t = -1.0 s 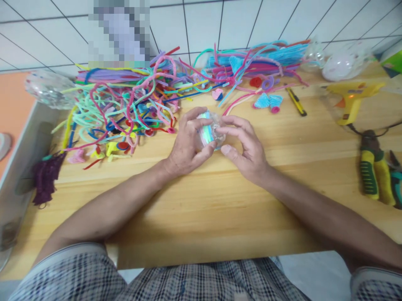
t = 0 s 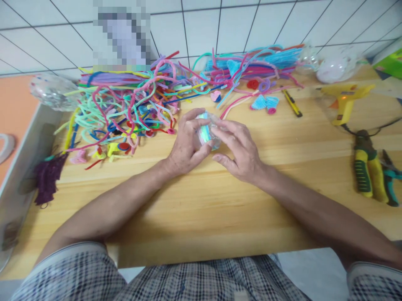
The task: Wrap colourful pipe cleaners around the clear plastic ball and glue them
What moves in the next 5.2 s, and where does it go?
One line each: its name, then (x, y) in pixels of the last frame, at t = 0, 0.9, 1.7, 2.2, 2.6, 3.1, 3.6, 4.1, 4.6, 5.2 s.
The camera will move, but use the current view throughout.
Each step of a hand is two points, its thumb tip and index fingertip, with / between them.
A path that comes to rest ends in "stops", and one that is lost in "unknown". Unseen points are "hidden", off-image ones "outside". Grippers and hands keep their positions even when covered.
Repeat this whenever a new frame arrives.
left hand: (213, 148)/(208, 121) (212, 147)/(206, 120) (203, 142)/(198, 113) (216, 150)/(204, 114) (213, 145)/(205, 120) (211, 145)/(204, 120) (212, 146)/(204, 119) (212, 144)/(203, 118) (219, 151)/(207, 118) (206, 137)/(199, 111)
right hand: (211, 161)/(208, 129) (212, 159)/(208, 134) (216, 148)/(217, 128) (222, 144)/(222, 133) (218, 149)/(221, 136) (217, 148)/(220, 134) (217, 147)/(220, 134) (228, 134)/(229, 138) (233, 131)/(230, 132) (228, 135)/(228, 130)

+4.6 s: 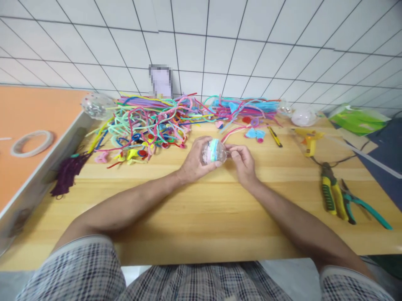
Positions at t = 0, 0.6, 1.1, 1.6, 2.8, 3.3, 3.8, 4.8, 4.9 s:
teal pipe cleaner: hidden hidden (170, 104) (170, 95) (217, 119) (234, 152) (222, 188) (235, 175) (233, 174)
left hand: (221, 165)/(213, 140) (212, 153)/(208, 135) (174, 108)/(171, 109) (169, 97)/(171, 104) (217, 121)/(215, 126) (222, 151)/(224, 154) unknown
right hand: (232, 152)/(229, 152) (228, 154)/(228, 151) (229, 145)/(228, 147) (219, 134)/(220, 136) (229, 112)/(227, 121) (249, 129)/(246, 142) (238, 179)/(241, 191) (261, 160)/(257, 171) (260, 159)/(257, 170)

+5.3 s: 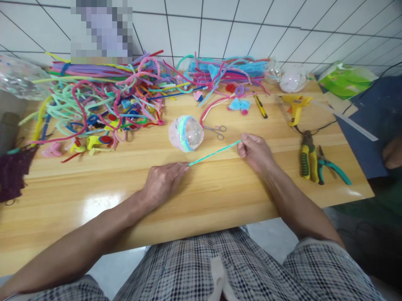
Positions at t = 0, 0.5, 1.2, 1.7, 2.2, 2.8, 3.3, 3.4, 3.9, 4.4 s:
teal pipe cleaner: (214, 154) (221, 155) (219, 154) (225, 167) (222, 159) (224, 154) (224, 153) (223, 152) (219, 147) (227, 158)
left hand: (186, 168)/(189, 167) (190, 169)/(193, 167) (186, 167)/(187, 165) (191, 173)/(193, 172) (192, 171)/(191, 178) (198, 174)/(200, 184) (199, 172)/(199, 181) (198, 172)/(199, 180) (202, 175)/(201, 183) (202, 177)/(199, 186)
right hand: (242, 132)/(240, 148) (251, 133)/(242, 148) (232, 147)/(231, 157) (229, 151)/(229, 149) (234, 157)/(228, 154) (234, 142)/(232, 142) (237, 141)/(237, 142) (237, 140)/(237, 141) (226, 152)/(220, 148) (226, 154)/(223, 151)

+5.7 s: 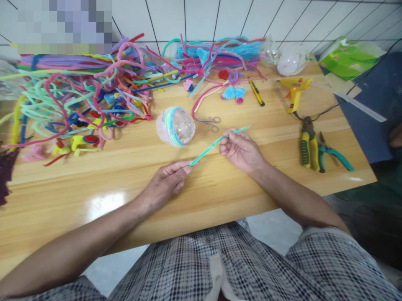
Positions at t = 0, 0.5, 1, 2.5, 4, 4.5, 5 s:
teal pipe cleaner: (217, 142) (220, 150) (218, 147) (220, 144) (274, 141) (277, 120) (244, 129)
left hand: (196, 167)/(198, 168) (196, 168)/(196, 169) (195, 170)/(197, 168) (190, 166)/(189, 169) (197, 160)/(202, 165) (223, 172)/(203, 182) (219, 175)/(213, 184)
right hand: (223, 133)/(223, 136) (217, 146)/(214, 157) (224, 132)/(221, 140) (252, 113)/(236, 125) (219, 147)/(215, 149) (215, 149)/(216, 153) (227, 134)/(223, 144)

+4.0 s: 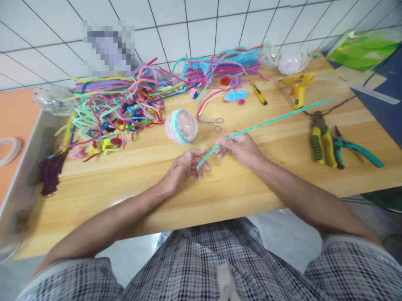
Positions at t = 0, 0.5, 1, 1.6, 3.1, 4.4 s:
teal pipe cleaner: (261, 125) (261, 106) (238, 121) (240, 123) (249, 88) (249, 88)
left hand: (198, 152)/(206, 160) (223, 164)/(206, 176) (220, 167)/(217, 179) (218, 166)/(215, 172) (138, 129)/(134, 121) unknown
right hand: (217, 139)/(217, 145) (215, 142)/(219, 149) (225, 128)/(225, 140) (230, 119)/(233, 134) (185, 101)/(186, 104) (188, 107)/(188, 109)

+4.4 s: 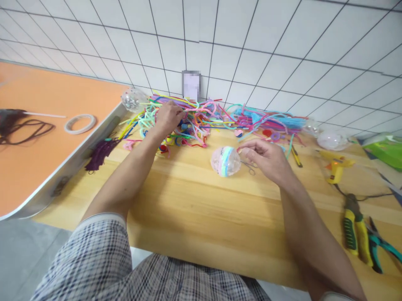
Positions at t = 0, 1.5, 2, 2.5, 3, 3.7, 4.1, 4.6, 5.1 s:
pale green pipe cleaner: hidden (260, 56) (270, 129) (266, 169) (261, 180) (266, 177) (265, 166) (275, 157) (266, 167)
right hand: (241, 150)/(239, 150) (262, 71)/(256, 78) (272, 142)/(273, 150) (280, 173)/(276, 182) (263, 168)/(252, 168) (263, 173)/(262, 189) (259, 175)/(255, 174) (249, 177)/(261, 180) (245, 185)/(252, 184)

